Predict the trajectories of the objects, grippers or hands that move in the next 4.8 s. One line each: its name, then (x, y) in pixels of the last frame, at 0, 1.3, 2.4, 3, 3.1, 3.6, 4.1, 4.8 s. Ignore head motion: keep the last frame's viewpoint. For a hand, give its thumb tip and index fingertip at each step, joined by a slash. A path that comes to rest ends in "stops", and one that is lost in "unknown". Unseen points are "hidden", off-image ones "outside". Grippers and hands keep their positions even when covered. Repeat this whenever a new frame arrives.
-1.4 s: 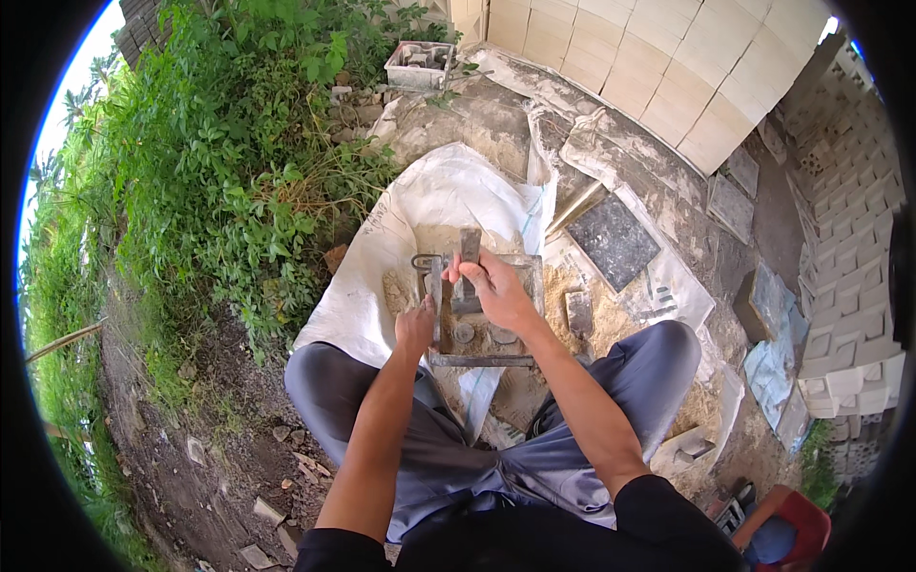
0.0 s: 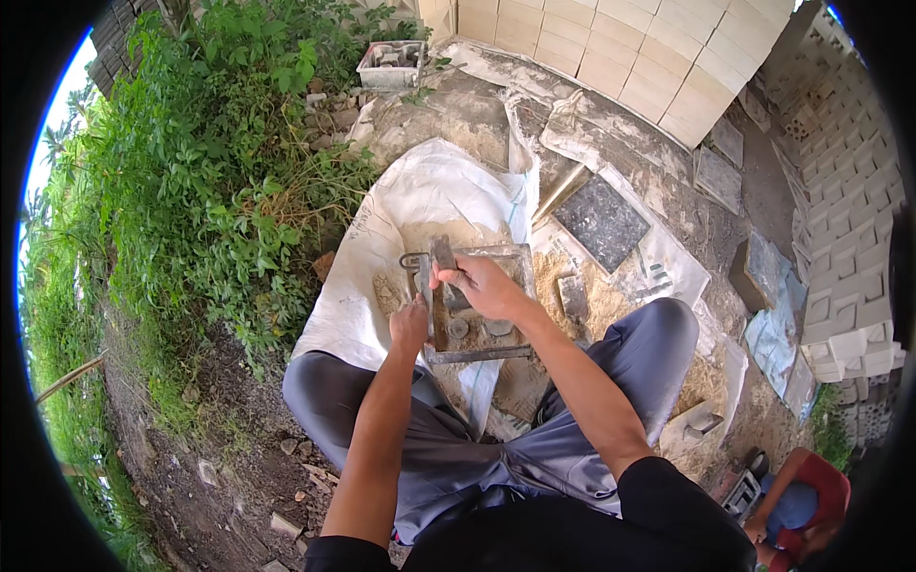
flat-handled metal tamper: (448, 275) (452, 286) (453, 276) (454, 264) (457, 247) (462, 244) (460, 243) (463, 254)
right hand: (440, 271)/(442, 276) (448, 285)/(449, 286) (444, 280)/(443, 281) (450, 271)/(448, 272) (450, 256)/(448, 259) (456, 255)/(452, 262) (451, 254)/(449, 261) (459, 229)/(454, 247)

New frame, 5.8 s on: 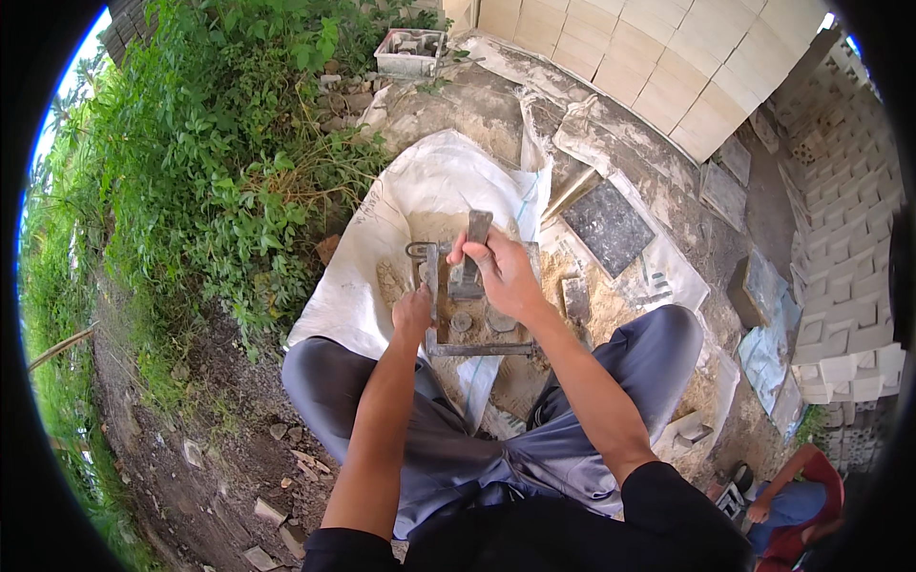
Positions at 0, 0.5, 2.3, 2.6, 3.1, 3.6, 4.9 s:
flat-handled metal tamper: (472, 256) (475, 252) (432, 286) (465, 248) (472, 255) stops
left hand: (431, 324)/(422, 290) (432, 323)/(422, 285) (434, 324)/(423, 292) (433, 326)/(423, 285) (431, 326)/(428, 273) stops
right hand: (468, 240)/(463, 250) (473, 242)/(470, 252) (446, 283)/(444, 280) (454, 249)/(452, 253) (467, 238)/(463, 248) (473, 238)/(468, 244) (476, 250)/(470, 258)

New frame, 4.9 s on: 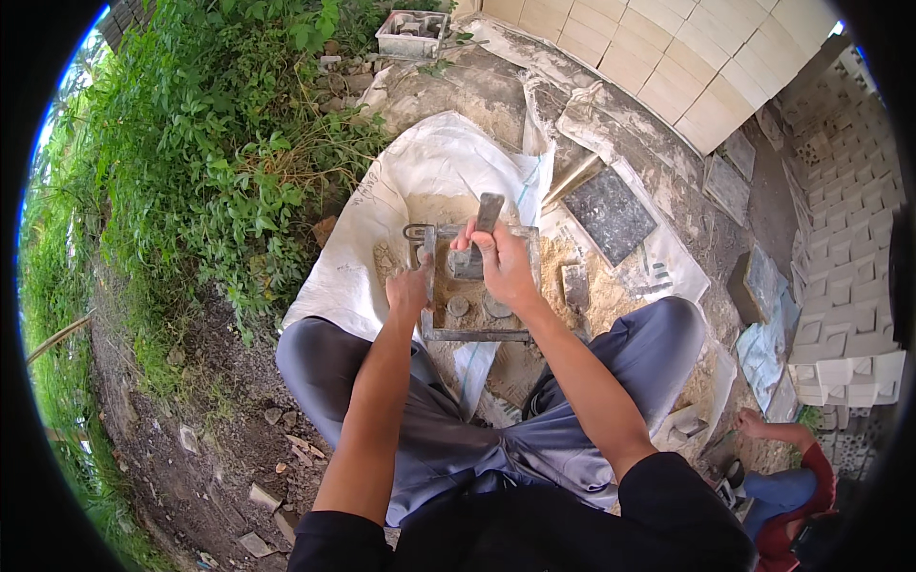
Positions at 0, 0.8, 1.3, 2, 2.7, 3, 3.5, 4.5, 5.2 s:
flat-handled metal tamper: (478, 237) (473, 237) (480, 232) (540, 217) (539, 247) (532, 240) (522, 224) (544, 236) (553, 225)
left hand: (430, 310)/(430, 256) (430, 311)/(428, 254) (428, 311)/(427, 255) (439, 291)/(419, 283) (433, 258)/(424, 275) (431, 261)/(426, 270) (424, 255)/(415, 262) (451, 319)/(450, 278) (468, 301)/(474, 267)
right hand: (476, 233)/(470, 241) (468, 232)/(464, 239) (475, 228)/(472, 231) (554, 186)/(543, 194) (534, 249)/(537, 262) (527, 244)/(532, 260) (518, 225)/(524, 230) (545, 207)/(539, 211) (574, 192)/(566, 194)

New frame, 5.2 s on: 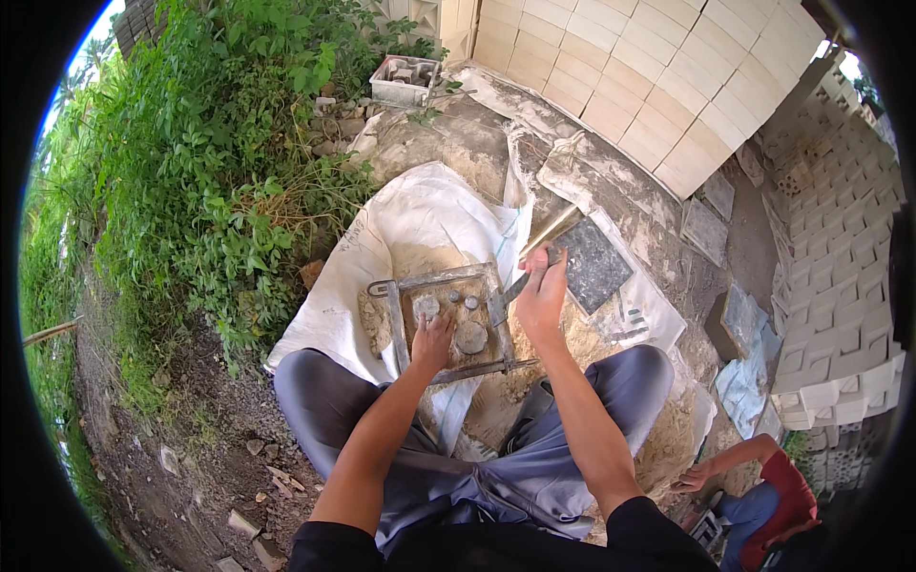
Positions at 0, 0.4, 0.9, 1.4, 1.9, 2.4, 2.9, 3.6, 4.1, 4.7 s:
flat-handled metal tamper: (522, 282) (504, 273) (504, 261) (511, 281) (527, 299) (532, 301) (530, 318) (520, 318) (519, 302) (513, 321)
left hand: (445, 348)/(452, 316) (449, 348)/(455, 318) (450, 339)/(455, 316) (449, 340)/(454, 318) (452, 343)/(456, 316) (448, 341)/(453, 317) (451, 342)/(456, 315) (449, 340)/(455, 316) (450, 338)/(456, 315) (421, 360)/(423, 307)
right hand: (543, 251)/(536, 252) (520, 244)/(517, 245) (518, 236)/(516, 234) (526, 250)/(526, 247) (542, 278)/(542, 276) (547, 279)/(547, 275) (540, 305)/(539, 302) (534, 298)/(535, 294) (533, 281)/(530, 281) (544, 293)/(527, 297)

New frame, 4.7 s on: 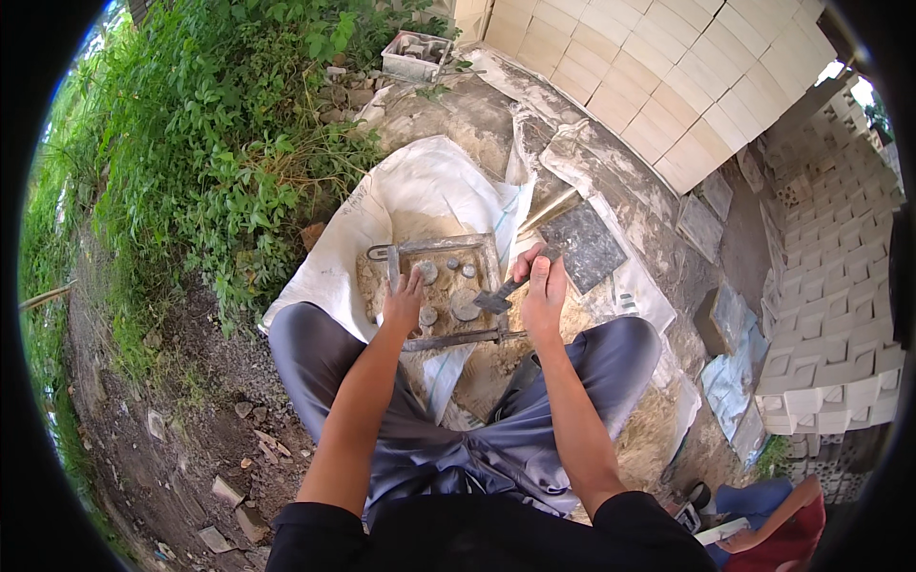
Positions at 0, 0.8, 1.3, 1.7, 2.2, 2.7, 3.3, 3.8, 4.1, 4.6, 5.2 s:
flat-handled metal tamper: (512, 283) (501, 301) (510, 295) (493, 302) (458, 305) (436, 318) (446, 298) (446, 293) (429, 306) (469, 307) (484, 314)
left hand: (415, 327)/(420, 273) (423, 317)/(423, 271) (420, 314)/(424, 269) (423, 312)/(427, 268) (420, 310)/(428, 267) (421, 305)/(427, 268) (424, 310)/(429, 268) (427, 310)/(430, 268) (425, 309)/(427, 268) (426, 318)/(424, 272) (426, 321)/(422, 276)
right hand: (545, 258)/(527, 261) (530, 265)/(516, 290) (534, 243)/(528, 285) (496, 261)/(499, 298) (454, 273)/(460, 311) (423, 292)/(436, 325) (444, 260)/(445, 295) (438, 255)/(440, 288) (418, 277)/(420, 301) (476, 280)/(469, 284) (487, 279)/(479, 295)

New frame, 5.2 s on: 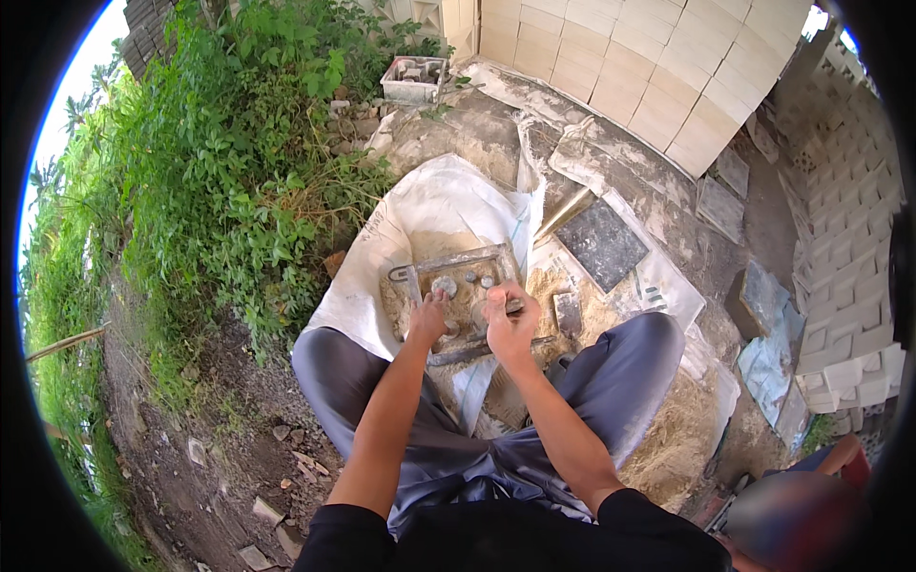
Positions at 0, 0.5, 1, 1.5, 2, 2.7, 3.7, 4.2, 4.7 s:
flat-handled metal tamper: (494, 322) (513, 315) (514, 309) (518, 309) (520, 303) (518, 304) (472, 309) (457, 318) (441, 323)
right hand: (492, 288)/(489, 304) (540, 278)/(519, 304) (532, 279)/(517, 309) (535, 279)/(520, 309) (533, 271)/(517, 302) (545, 261)/(525, 295) (495, 274)/(479, 310) (472, 285)/(464, 317) (450, 293)/(444, 326)

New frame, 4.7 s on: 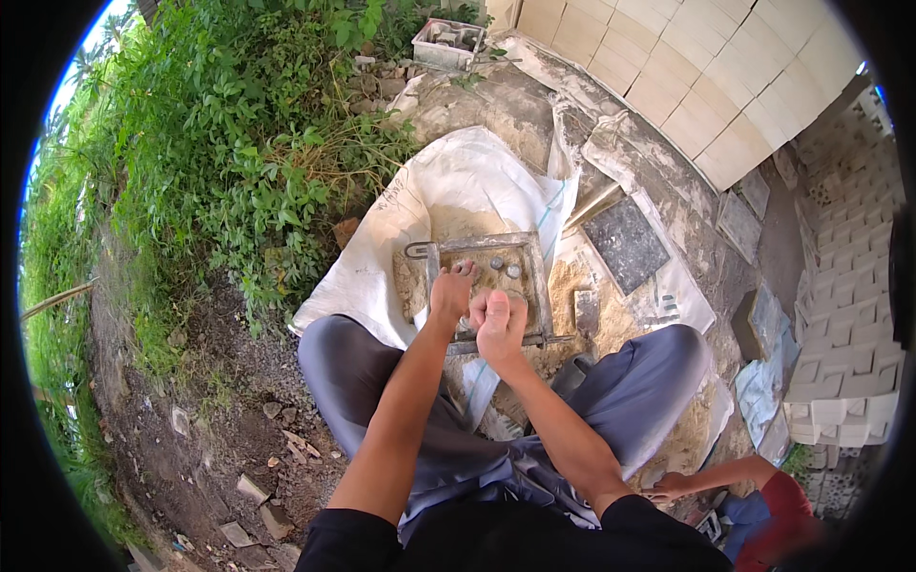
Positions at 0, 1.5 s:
flat-handled metal tamper: (484, 320) (562, 312)
right hand: (502, 289)/(483, 322) (586, 283)/(552, 317)

